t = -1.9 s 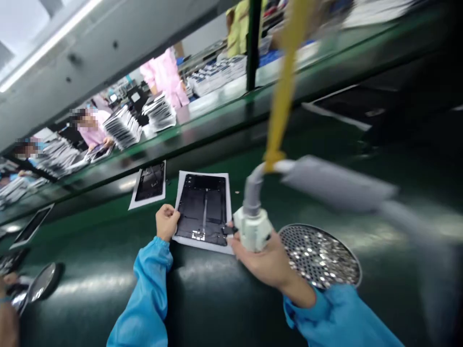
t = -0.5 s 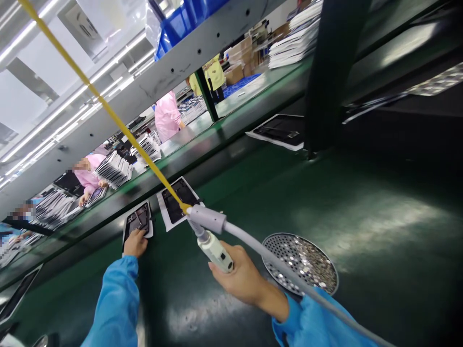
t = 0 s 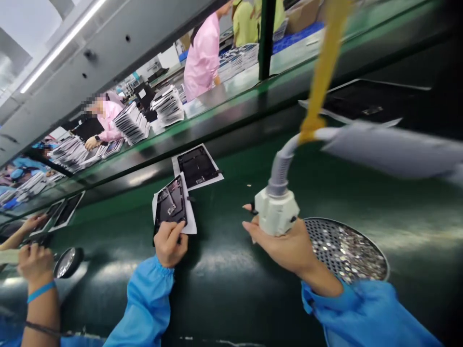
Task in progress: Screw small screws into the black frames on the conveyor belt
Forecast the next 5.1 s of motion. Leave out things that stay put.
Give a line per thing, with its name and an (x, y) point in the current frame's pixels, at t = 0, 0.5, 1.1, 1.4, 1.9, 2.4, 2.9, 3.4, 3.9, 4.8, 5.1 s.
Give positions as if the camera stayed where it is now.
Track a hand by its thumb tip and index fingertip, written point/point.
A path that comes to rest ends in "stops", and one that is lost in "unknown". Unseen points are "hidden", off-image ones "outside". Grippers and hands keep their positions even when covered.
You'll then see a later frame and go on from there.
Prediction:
white electric screwdriver: (276, 212) (352, 184) (416, 197) (381, 199) (365, 201) (384, 201) (388, 202) (392, 202) (392, 204) (288, 215) (285, 217)
black frame on white sheet: (171, 204) (226, 227) (227, 227) (230, 228) (230, 226) (234, 230) (235, 231) (234, 228) (232, 229) (217, 218) (216, 217)
left hand: (180, 230)/(186, 222) (276, 277)/(273, 264) (260, 273)/(258, 273) (259, 275)/(260, 274) (259, 275)/(261, 273) (242, 247)/(243, 246) (241, 239)/(236, 242) (253, 264)/(246, 264) (252, 276)/(253, 270) (255, 256)/(260, 250) (254, 256)/(260, 249)
right hand: (244, 221)/(256, 232) (279, 207)/(296, 177) (311, 208)/(325, 196) (297, 210)/(306, 195) (291, 211)/(301, 198) (292, 210)/(303, 197) (292, 213)/(306, 202) (288, 216)/(304, 203) (292, 217)/(303, 204) (240, 229)/(246, 221) (240, 230)/(244, 225)

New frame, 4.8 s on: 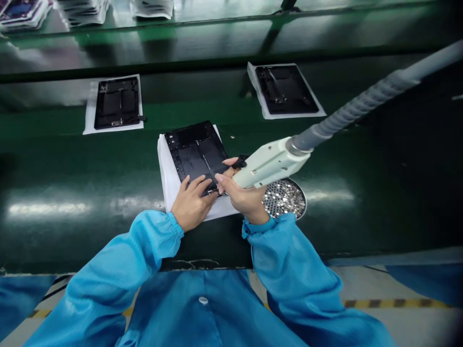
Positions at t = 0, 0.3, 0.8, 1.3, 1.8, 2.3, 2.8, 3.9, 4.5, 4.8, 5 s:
white electric screwdriver: (269, 164) (265, 166) (382, 141) (336, 145) (329, 146) (328, 146) (329, 146) (253, 156) (359, 150) (339, 149) (330, 150)
left hand: (214, 200)/(218, 195) (213, 200)/(218, 194) (210, 198)/(215, 193) (209, 198)/(213, 192) (210, 198)/(214, 192) (209, 198)/(213, 192) (207, 198)/(209, 190) (211, 200)/(211, 191) (208, 199)/(208, 190) stops
right hand: (216, 174)/(222, 167) (215, 175)/(220, 170) (277, 153)/(295, 145) (265, 157)/(280, 144) (262, 157)/(275, 146) (262, 157)/(274, 147) (264, 157)/(277, 146) (209, 168)/(215, 158) (272, 161)/(288, 148) (264, 159)/(278, 148) (263, 160)/(275, 149)

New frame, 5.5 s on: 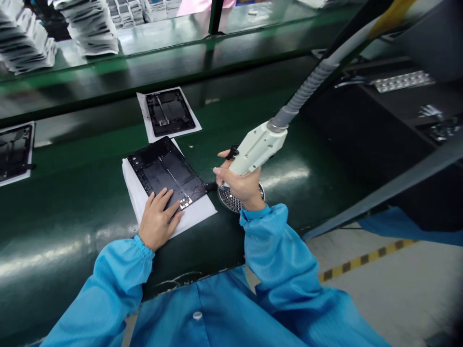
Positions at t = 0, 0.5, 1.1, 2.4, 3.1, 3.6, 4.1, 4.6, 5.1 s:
white electric screwdriver: (255, 150) (231, 153) (206, 176) (248, 145) (221, 161) (204, 168) (199, 174) (185, 172) (225, 151)
black frame on white sheet: (166, 173) (165, 179) (166, 178) (165, 191) (102, 176) (28, 133) stops
black frame on white sheet: (169, 112) (169, 112) (169, 112) (169, 112) (169, 112) (169, 112) (169, 112) (133, 97) (169, 162)
left hand: (181, 212)/(180, 203) (184, 212)/(182, 200) (188, 213)/(185, 200) (125, 226)/(122, 222) (75, 196)/(61, 204) (22, 151)/(7, 148) (104, 162)/(109, 160) (116, 145)/(122, 145) (167, 203)/(173, 201)
right hand: (214, 168)/(219, 156) (185, 179)/(192, 164) (169, 198)/(174, 185) (196, 172)/(204, 161) (188, 178)/(191, 169) (181, 180)/(183, 174) (177, 185)/(179, 182) (178, 184)/(182, 182) (201, 163)/(204, 160)

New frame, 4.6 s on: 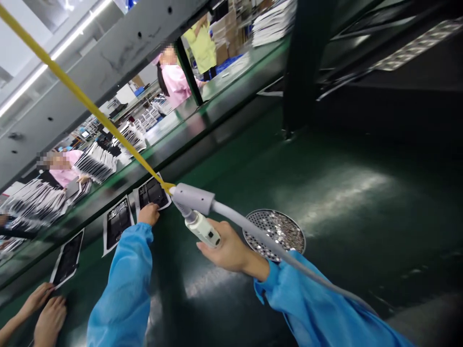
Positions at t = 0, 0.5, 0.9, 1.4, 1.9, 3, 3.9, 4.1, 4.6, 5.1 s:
white electric screwdriver: (203, 229) (228, 205) (241, 190) (263, 192) (256, 195) (265, 193) (269, 192) (243, 205) (221, 221) (220, 224)
black frame on white sheet: (153, 194) (183, 230) (189, 246) (188, 241) (184, 248) (192, 243) (193, 241) (190, 235) stops
left hand: (157, 211)/(161, 209) (205, 258)/(212, 255) (218, 275)/(224, 271) (224, 277)/(224, 269) (201, 261)/(202, 253) (218, 269)/(221, 267) (219, 276)/(225, 267) (222, 263)/(228, 254) stops
right hand: (200, 242)/(203, 240) (209, 222)/(216, 215) (221, 212)/(227, 203) (230, 210)/(233, 199) (229, 213)/(232, 203) (234, 215)/(233, 206) (233, 215)/(233, 205) (212, 229)/(212, 216) (200, 240)/(202, 230) (200, 241)/(200, 230)

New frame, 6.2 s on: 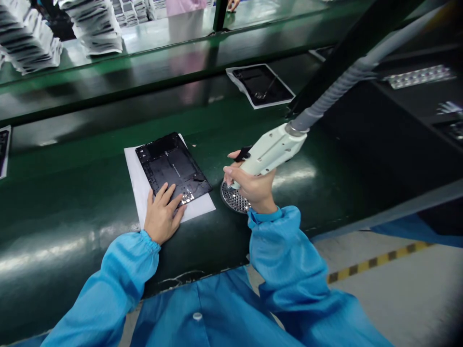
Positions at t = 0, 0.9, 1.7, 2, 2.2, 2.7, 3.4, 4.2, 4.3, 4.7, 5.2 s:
white electric screwdriver: (271, 151) (206, 157) (295, 137) (290, 153) (285, 154) (280, 155) (208, 167) (224, 161) (223, 162) (233, 159) (248, 157)
black frame on white sheet: (172, 170) (172, 171) (176, 171) (174, 170) (174, 169) (173, 169) (173, 169) (175, 171) (174, 171) (175, 172) (175, 180)
left hand: (184, 206)/(183, 196) (187, 206)/(186, 198) (185, 207)/(184, 195) (184, 206)/(183, 193) (183, 206)/(183, 194) (183, 206)/(182, 194) (189, 209)/(188, 196) (189, 209)/(188, 195) (190, 209)/(187, 195) (189, 208)/(188, 196) (165, 211)/(164, 203)
right hand: (225, 167)/(231, 157) (174, 174)/(177, 164) (229, 161)/(237, 152) (233, 169)/(240, 157) (230, 169)/(238, 158) (231, 170)/(238, 159) (174, 185)/(179, 183) (187, 179)/(188, 168) (185, 179)/(187, 168) (191, 177)/(193, 165) (201, 175)/(205, 163)

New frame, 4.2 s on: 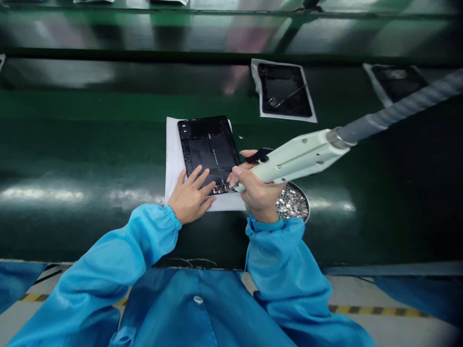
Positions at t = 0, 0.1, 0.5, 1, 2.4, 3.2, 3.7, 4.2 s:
white electric screwdriver: (297, 159) (293, 159) (311, 159) (332, 163) (234, 180) (210, 163) (217, 175) (264, 156)
black frame on white sheet: (209, 154) (209, 154) (209, 155) (208, 163) hidden (148, 80) stops
black frame on white sheet: (284, 90) (284, 90) (284, 90) (284, 90) (284, 90) (374, 50) (362, 77) (324, 152)
left hand: (214, 197)/(215, 184) (214, 197)/(214, 184) (214, 197)/(214, 185) (192, 191)/(190, 184) unknown
right hand: (235, 166)/(242, 154) (232, 166)/(240, 154) (241, 165)/(250, 153) (253, 167)/(265, 155) (223, 185)/(221, 169) (213, 189)/(210, 150) (217, 196)/(212, 166) (249, 177)/(246, 173)

